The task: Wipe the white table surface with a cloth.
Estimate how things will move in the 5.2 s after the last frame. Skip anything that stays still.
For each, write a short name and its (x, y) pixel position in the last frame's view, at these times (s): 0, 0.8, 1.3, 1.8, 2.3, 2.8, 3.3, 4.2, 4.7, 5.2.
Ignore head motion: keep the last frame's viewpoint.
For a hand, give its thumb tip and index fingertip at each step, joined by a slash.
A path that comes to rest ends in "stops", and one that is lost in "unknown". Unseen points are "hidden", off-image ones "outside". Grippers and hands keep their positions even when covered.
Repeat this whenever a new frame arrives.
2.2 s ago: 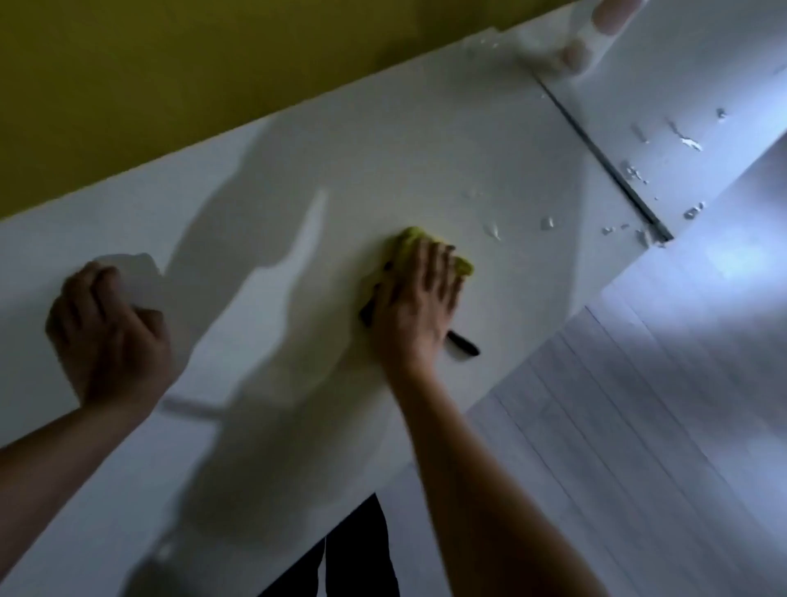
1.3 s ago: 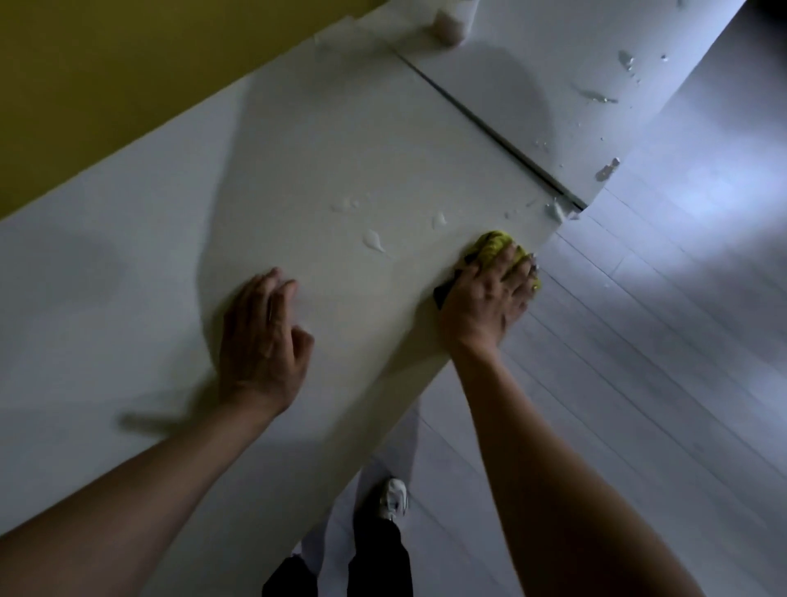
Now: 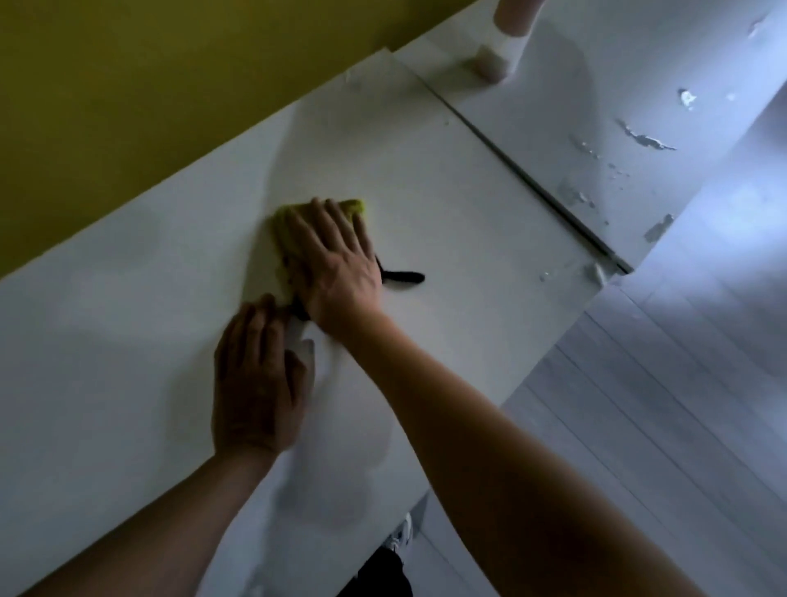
yellow and black cloth: (322, 244) (493, 396) (561, 318) (579, 274) (537, 222) (318, 220) (423, 121) (335, 85) (232, 150) (244, 148)
left hand: (289, 348)/(273, 309) (320, 361)/(309, 314) (410, 298)/(400, 255) (411, 292)/(402, 250) (405, 290)/(402, 251) (278, 291)/(266, 261) (220, 234)/(206, 207) (219, 239)/(203, 218) (223, 235)/(207, 222) (221, 235)/(207, 227)
right hand: (288, 260)/(296, 216) (484, 393)/(538, 381) (546, 316)/(597, 300) (557, 276)/(597, 247) (511, 219)/(537, 185) (291, 239)/(286, 197) (402, 111)/(419, 80) (298, 68)/(319, 88) (193, 148)/(203, 155) (220, 161)/(215, 148)

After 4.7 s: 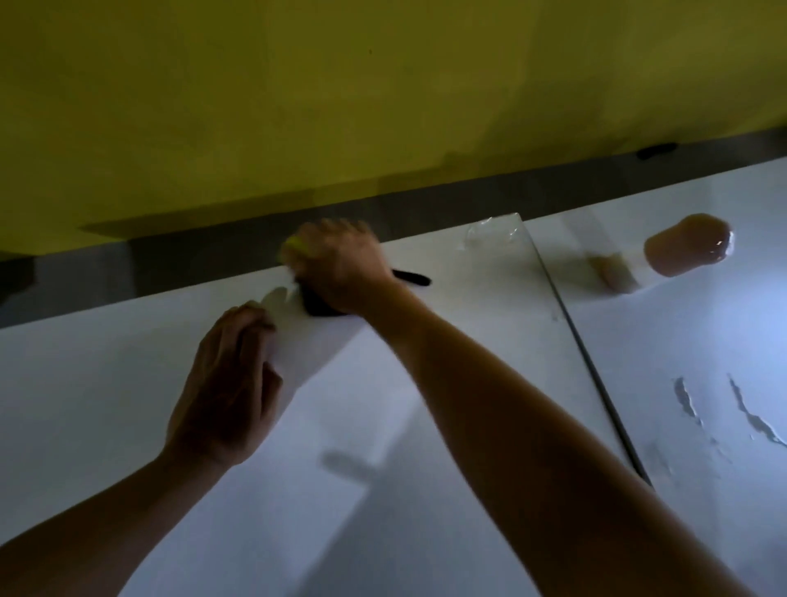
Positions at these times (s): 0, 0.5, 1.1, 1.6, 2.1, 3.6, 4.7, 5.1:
yellow and black cloth: (327, 263) (339, 270) (547, 337) (412, 249) (436, 247) outside outside (640, 583)
left hand: (276, 364)/(268, 332) (275, 364)/(266, 338) (280, 373)/(270, 332) (275, 369)/(270, 329) (279, 371)/(269, 327) (388, 571)/(409, 507) (394, 566)/(417, 506) (395, 570)/(419, 510)
right hand: (292, 254)/(297, 254) (311, 280)/(312, 256) (525, 329)/(554, 299) (384, 241)/(397, 231) (416, 235)/(422, 222) outside outside (628, 583)/(680, 594)

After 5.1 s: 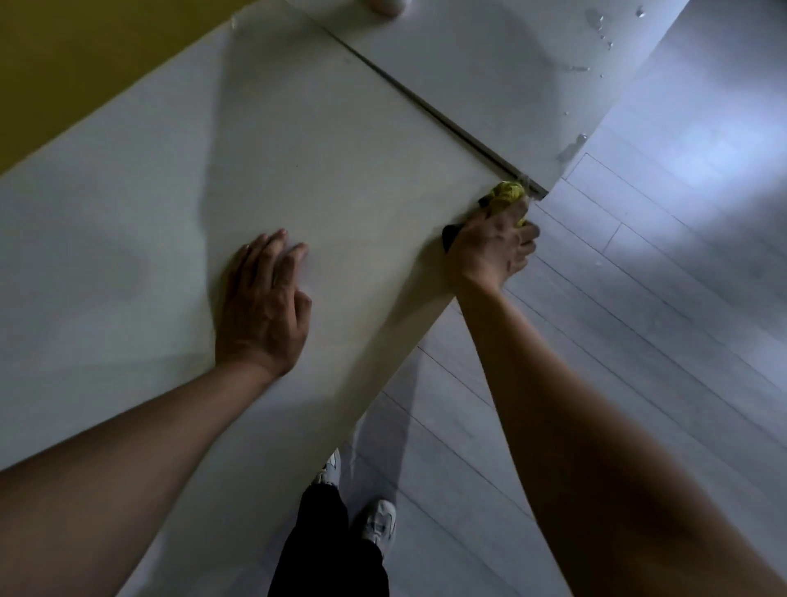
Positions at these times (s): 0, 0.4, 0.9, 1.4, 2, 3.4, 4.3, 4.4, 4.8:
yellow and black cloth: (497, 212) (371, 382) (462, 251) (455, 197) (339, 70) (342, 97) (234, 33) (247, 19) (341, 104)
left hand: (295, 287)/(297, 245) (296, 290)/(295, 249) (294, 288)/(293, 249) (305, 261)/(299, 241) (339, 174)/(321, 141) (279, 178)/(254, 154) (228, 181)/(197, 155) (229, 181)/(197, 155) (230, 187)/(197, 153)
right hand: (486, 214)/(526, 200) (351, 391)/(402, 349) (449, 255)/(492, 230) (432, 208)/(438, 176) (316, 76)/(314, 43) (327, 115)/(306, 93) (191, 19)/(203, 13) (219, 8)/outside (318, 123)/(318, 82)

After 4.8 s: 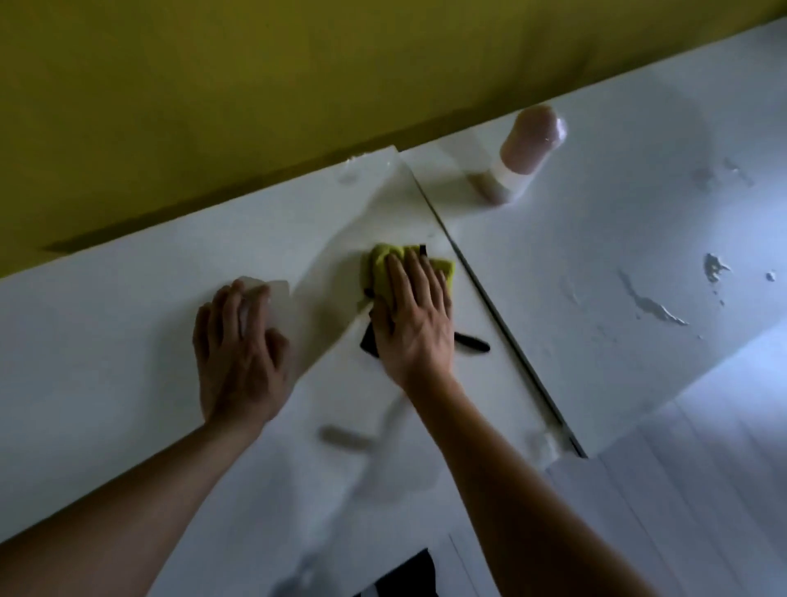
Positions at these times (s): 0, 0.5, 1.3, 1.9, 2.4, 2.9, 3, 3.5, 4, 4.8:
yellow and black cloth: (408, 289) (501, 428) (494, 477) (456, 444) (397, 259) (387, 243) (417, 300) (354, 192) (397, 269) (493, 429)
white table: (252, 388) (252, 388) (244, 370) (216, 397) (216, 391) stops
left hand: (271, 334)/(257, 289) (298, 323)/(306, 286) (257, 227)/(241, 196) (257, 281)/(263, 240) (301, 289)/(303, 250) (302, 286)/(304, 247) (300, 287)/(303, 246) (296, 286)/(299, 245) (296, 284)/(301, 245) (297, 291)/(301, 249)
right hand: (378, 301)/(396, 259) (467, 433)/(509, 398) (482, 466)/(549, 475) (423, 441)/(474, 411) (386, 242)/(407, 226) (377, 231)/(394, 222) (411, 287)/(429, 279) (346, 168)/(361, 169) (392, 247)/(404, 241) (490, 415)/(508, 405)

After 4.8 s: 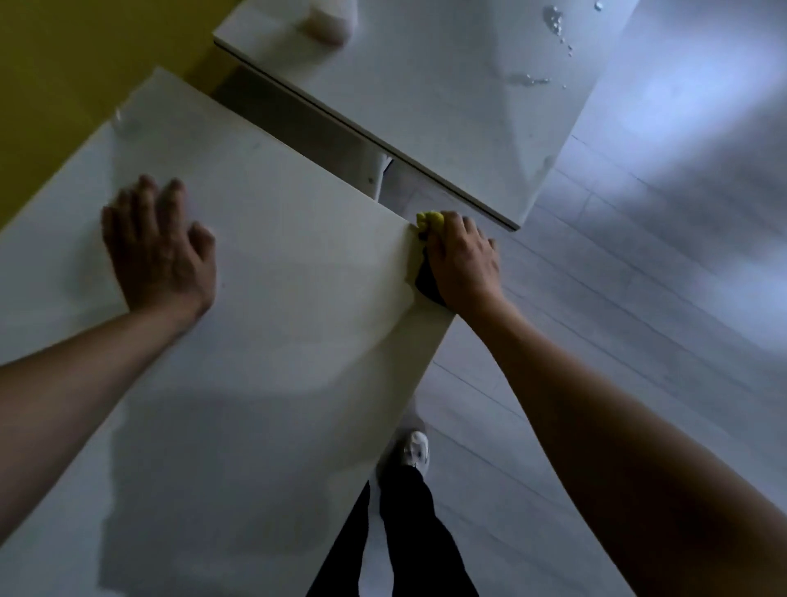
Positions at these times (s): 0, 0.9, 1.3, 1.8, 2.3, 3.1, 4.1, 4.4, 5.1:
yellow and black cloth: (438, 249) (401, 381) (402, 388) (418, 415) (496, 210) (444, 105) (272, 58) (346, 105) (246, 51)
left hand: (196, 224)/(172, 182) (338, 358)/(340, 312) (336, 359)/(338, 314) (339, 357)/(332, 320) (358, 324)/(348, 307) (389, 177)/(378, 132) (339, 206)/(313, 169) (341, 196)/(311, 172) (338, 207)/(310, 168)
right hand: (429, 236)/(440, 223) (394, 397)/(441, 359) (394, 400)/(438, 359) (418, 423)/(419, 378) (492, 197)/(498, 165) (435, 131)/(417, 90) (287, 110)/(233, 37) (362, 137)/(315, 105) (258, 92)/(222, 48)

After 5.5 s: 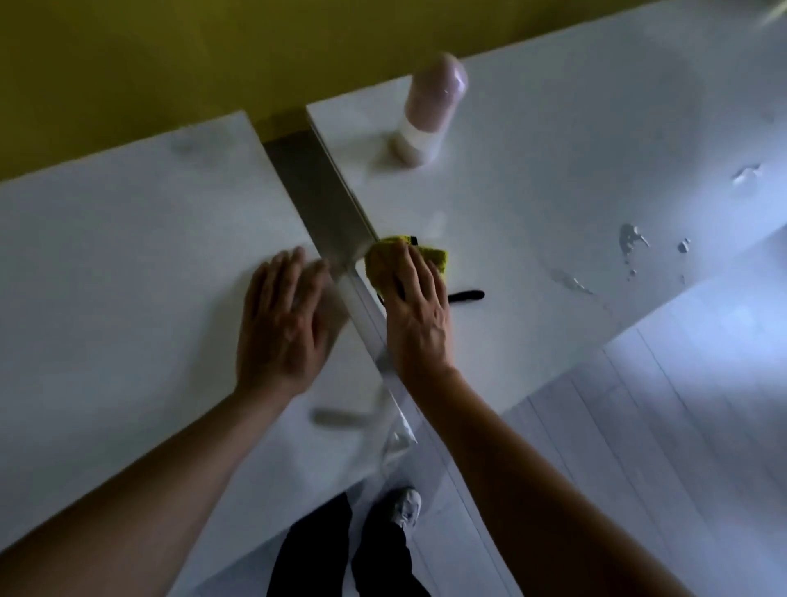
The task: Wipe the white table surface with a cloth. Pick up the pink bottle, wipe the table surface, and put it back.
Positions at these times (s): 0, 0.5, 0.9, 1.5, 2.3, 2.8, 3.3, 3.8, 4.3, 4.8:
yellow and black cloth: (407, 271) (485, 390) (598, 320) (561, 257) (528, 196) (427, 216) (385, 119) (510, 89) (595, 152) (488, 239)
pink and white bottle: (429, 110) (429, 110) (429, 110) (429, 110) (429, 110) (406, 103) (384, 110) (423, 102) (433, 92) (446, 101)
left hand: (323, 305)/(318, 260) (434, 364)/(450, 328) (455, 375)/(451, 343) (464, 377)/(449, 351) (438, 205)/(399, 162) (433, 116)/(382, 82) (413, 127)/(358, 88) (447, 124)/(405, 84) (456, 114)/(399, 69) (455, 246)/(440, 209)
right hand: (392, 303)/(381, 256) (465, 414)/(474, 376) (574, 317)/(612, 286) (537, 264)/(549, 223) (508, 200)/(518, 162) (410, 237)/(397, 193) (368, 155)/(362, 122) (487, 83)/(498, 56) (577, 152)/(585, 123) (464, 275)/(470, 218)

